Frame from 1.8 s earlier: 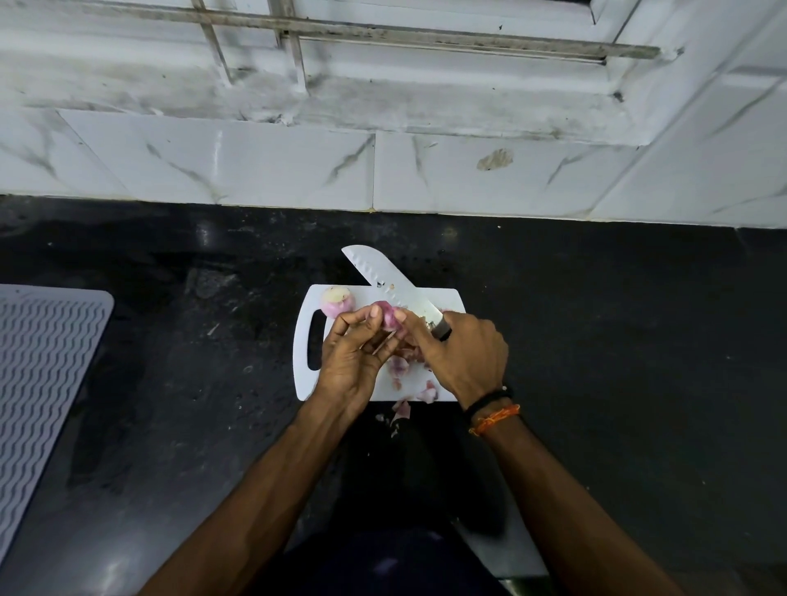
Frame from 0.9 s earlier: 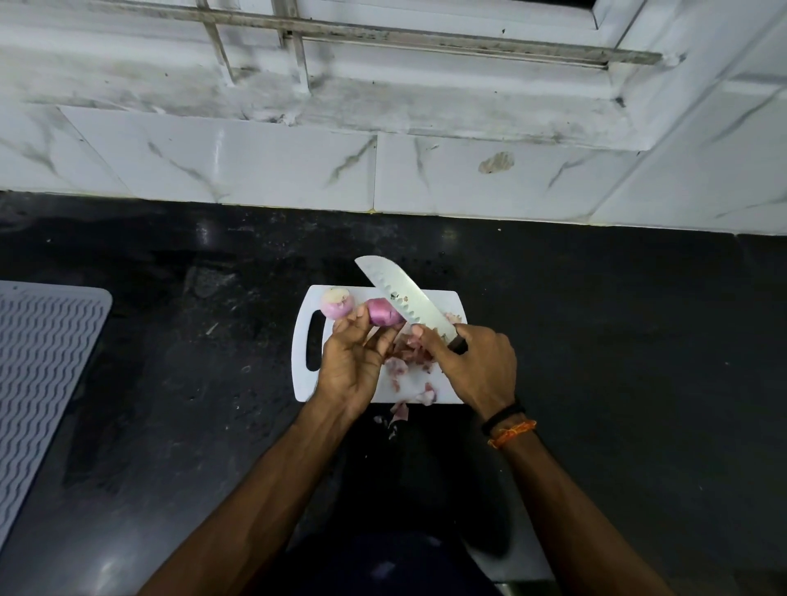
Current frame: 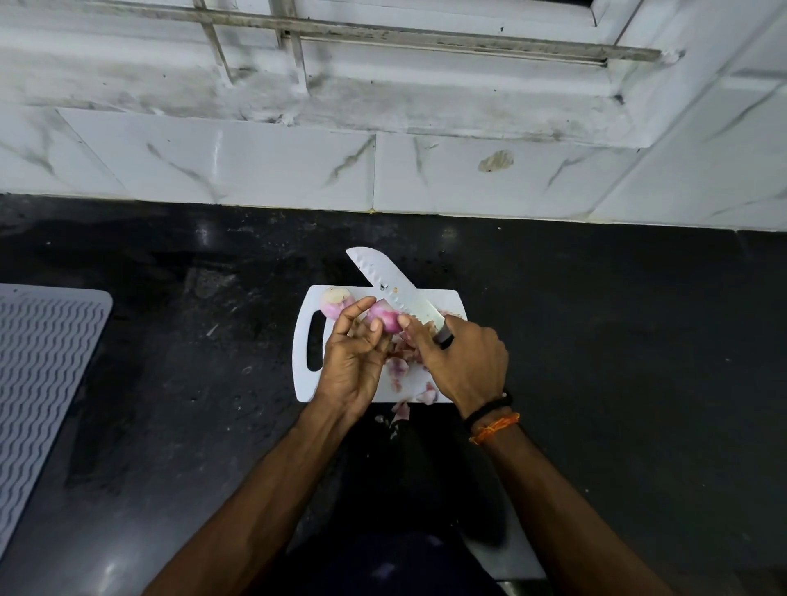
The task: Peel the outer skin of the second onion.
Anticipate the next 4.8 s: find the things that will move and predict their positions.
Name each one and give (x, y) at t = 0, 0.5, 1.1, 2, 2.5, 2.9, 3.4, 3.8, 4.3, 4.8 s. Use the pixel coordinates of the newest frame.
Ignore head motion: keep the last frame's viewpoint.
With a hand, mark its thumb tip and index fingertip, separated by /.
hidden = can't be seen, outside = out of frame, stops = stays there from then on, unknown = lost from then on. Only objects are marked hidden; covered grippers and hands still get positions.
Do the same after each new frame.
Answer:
kitchen knife with black handle: (407, 297) (406, 302) (415, 303) (407, 295) (416, 302) (424, 298) (424, 293) stops
left hand: (383, 324)/(377, 300) (382, 319)/(377, 299) (383, 315)/(384, 304) (386, 316)/(395, 311) (373, 308)/(377, 303) (376, 312)/(376, 303) (379, 317)/(378, 305) (377, 314)/(376, 301) (385, 317)/(379, 295) (385, 320)/(379, 298)
right hand: (406, 318)/(431, 344) (407, 323)/(429, 342) (421, 320)/(433, 337) (410, 315)/(439, 348) (415, 328)/(441, 350) (425, 312)/(459, 355) (424, 311)/(443, 341) (416, 319)/(439, 338) (428, 321)/(433, 344) (410, 320)/(436, 339)

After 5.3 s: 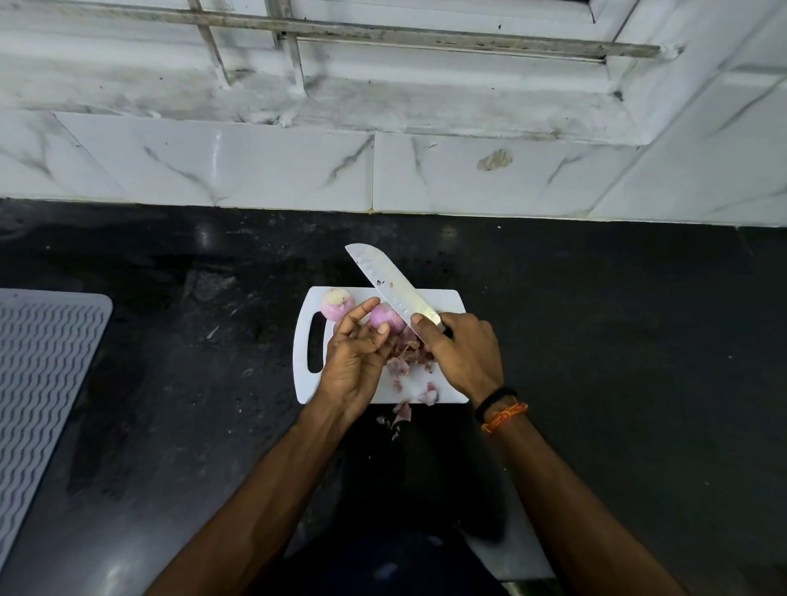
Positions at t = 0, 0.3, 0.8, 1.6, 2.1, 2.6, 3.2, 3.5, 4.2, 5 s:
kitchen knife with black handle: (406, 296) (413, 290) (413, 291) (405, 296) (402, 320) (428, 304) (413, 298) (414, 293) (415, 288) (432, 298)
small purple onion: (386, 320) (392, 319) (393, 321) (392, 321) (394, 314) (394, 311) (399, 320) (400, 324) (403, 325) (388, 323)
left hand: (388, 328)/(380, 300) (390, 328)/(385, 302) (392, 324)/(389, 303) (389, 321)/(393, 310) (390, 317)/(390, 305) (387, 306)/(394, 306) (394, 309)/(401, 310) (401, 310)/(402, 319) (411, 331)/(409, 313) (392, 332)/(383, 310)
right hand: (417, 315)/(429, 340) (426, 309)/(440, 341) (427, 312)/(445, 343) (407, 315)/(443, 350) (406, 341)/(435, 363) (427, 327)/(442, 354) (421, 319)/(429, 340) (415, 311)/(445, 349) (415, 316)/(445, 348) (432, 310)/(457, 349)

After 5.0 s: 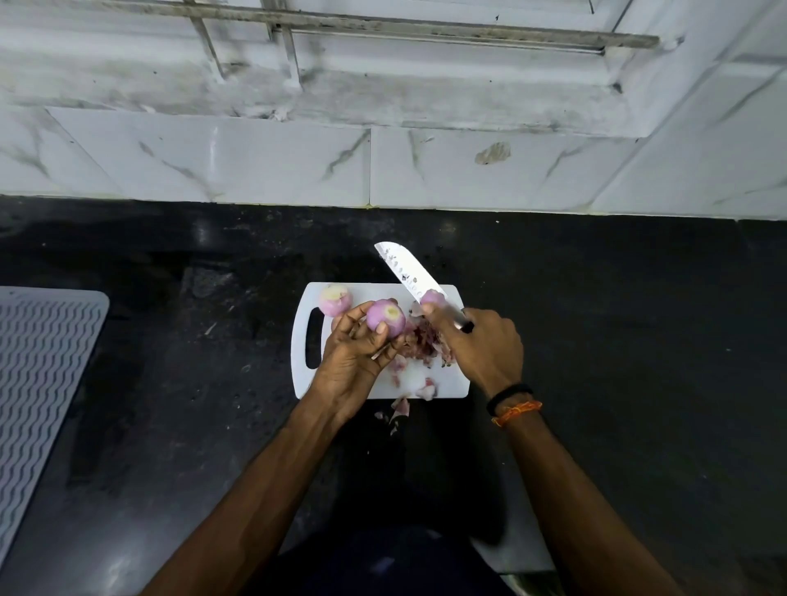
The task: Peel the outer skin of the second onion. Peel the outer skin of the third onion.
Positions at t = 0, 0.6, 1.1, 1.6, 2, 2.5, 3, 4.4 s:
kitchen knife with black handle: (429, 292) (441, 302) (439, 302) (441, 304) (441, 305) (437, 309) (438, 348) (396, 375)
small purple onion: (385, 318) (382, 322) (388, 323) (377, 301) (374, 286) (370, 295) stops
small brown-skinned onion: (346, 326) (346, 326) (346, 326) (346, 326) (346, 326) (346, 326) (352, 331) (342, 347)
pile of onion peels: (419, 342) (419, 342) (419, 342) (419, 342) (419, 342) (419, 342) (411, 340) (434, 334)
left hand: (389, 327)/(380, 305) (387, 329)/(378, 308) (404, 348)/(381, 309) (391, 322)/(381, 288) (379, 309)/(383, 276) (367, 296)/(365, 270) (360, 342)/(359, 312) (356, 361)/(344, 324)
right hand: (429, 305)/(455, 343) (424, 328)/(452, 329) (451, 320)/(450, 332) (429, 338)/(446, 333) (429, 340)/(445, 324) (432, 336)/(439, 325) (452, 383)/(452, 391) (420, 407)/(417, 396)

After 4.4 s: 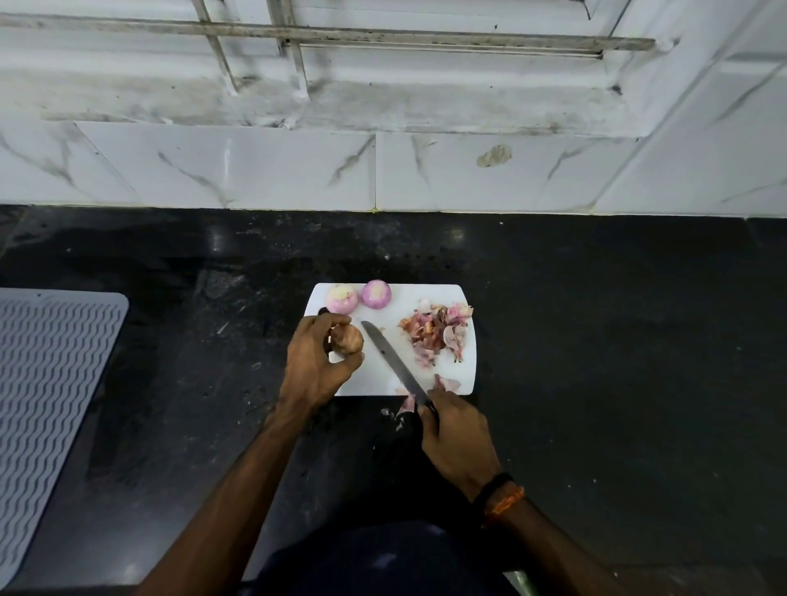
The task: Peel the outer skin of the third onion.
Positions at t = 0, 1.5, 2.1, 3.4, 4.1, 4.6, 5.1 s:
kitchen knife with black handle: (401, 371) (419, 366) (419, 365) (404, 356) (408, 356) (413, 353) (416, 355)
small brown-skinned onion: (347, 339) (373, 348) (363, 347) (379, 352) (385, 353) (390, 350) (392, 351)
left hand: (362, 357)/(350, 321) (368, 346)/(380, 333) (372, 363)/(366, 332) (392, 370)/(383, 336) (392, 363)/(392, 337) (395, 365)/(399, 346) (397, 366)/(401, 349)
right hand: (424, 403)/(422, 392) (426, 394)/(432, 371) (425, 393)/(432, 373) (412, 395)/(413, 372) (408, 388)/(416, 384) (414, 381)/(420, 374) (415, 383)/(424, 371)

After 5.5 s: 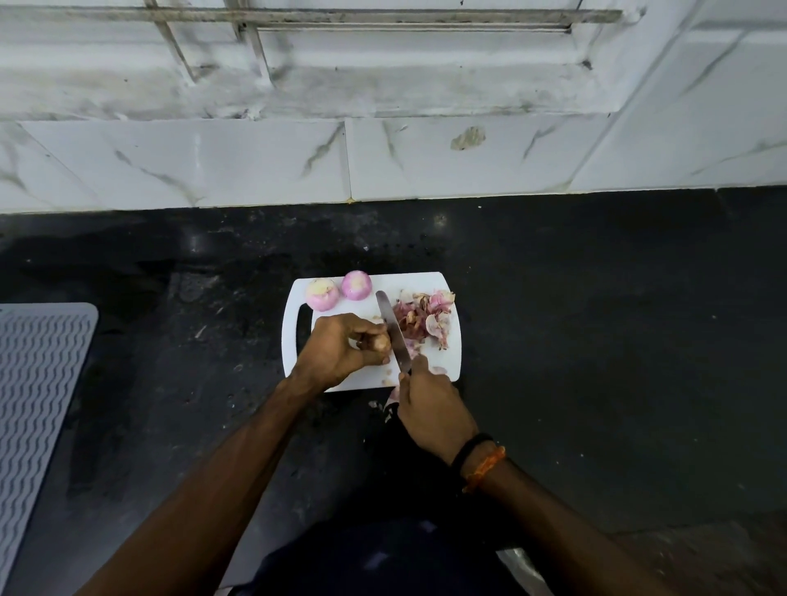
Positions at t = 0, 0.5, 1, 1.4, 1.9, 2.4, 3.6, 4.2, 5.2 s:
small brown-skinned onion: (376, 343) (374, 342) (378, 346) (378, 348) (379, 344) (379, 344) (380, 342) (379, 344) (353, 339)
left hand: (388, 358)/(387, 338) (385, 357)/(383, 335) (387, 362)/(385, 341) (389, 364)/(383, 339) (388, 359)/(382, 334) (388, 363)/(381, 336) (390, 357)/(389, 340) (391, 363)/(380, 335) (366, 357)/(354, 318)
right hand: (402, 376)/(406, 368) (395, 383)/(401, 369) (398, 392)/(403, 372) (391, 391)/(403, 369) (393, 386)/(401, 366) (395, 392)/(400, 369) (400, 391)/(408, 373) (409, 402)/(413, 372) (400, 391)/(414, 371)

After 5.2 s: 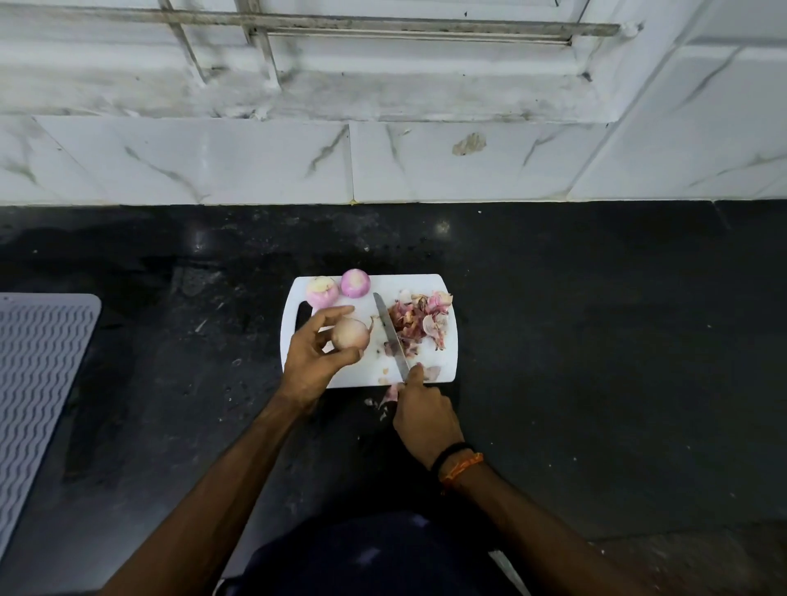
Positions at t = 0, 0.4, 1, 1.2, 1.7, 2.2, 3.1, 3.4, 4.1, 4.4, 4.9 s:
kitchen knife with black handle: (396, 349) (399, 338) (398, 340) (404, 345) (388, 350) (390, 345) (389, 334) (390, 341) (390, 342) (387, 338) (389, 349)
small brown-skinned onion: (350, 335) (362, 344) (362, 339) (359, 341) (367, 347) (371, 348) (373, 344) (374, 347) (375, 351) (369, 341) (366, 345)
left hand: (362, 353)/(352, 315) (356, 350)/(354, 329) (377, 350)/(353, 328) (366, 360)/(356, 326) (370, 365)/(369, 334) (381, 365)/(377, 335) (386, 355)/(382, 335) (385, 357)/(381, 338) (385, 363)/(381, 338) (380, 354)/(372, 330) (371, 359)/(373, 327)
right hand: (396, 389)/(410, 369) (400, 368)/(408, 365) (400, 371)/(407, 374) (404, 379)/(412, 368) (392, 386)/(398, 376) (392, 379)/(399, 369) (389, 372)/(395, 364) (389, 385)/(396, 368) (391, 385)/(396, 372) (384, 378)/(394, 366) (384, 376)/(391, 380)

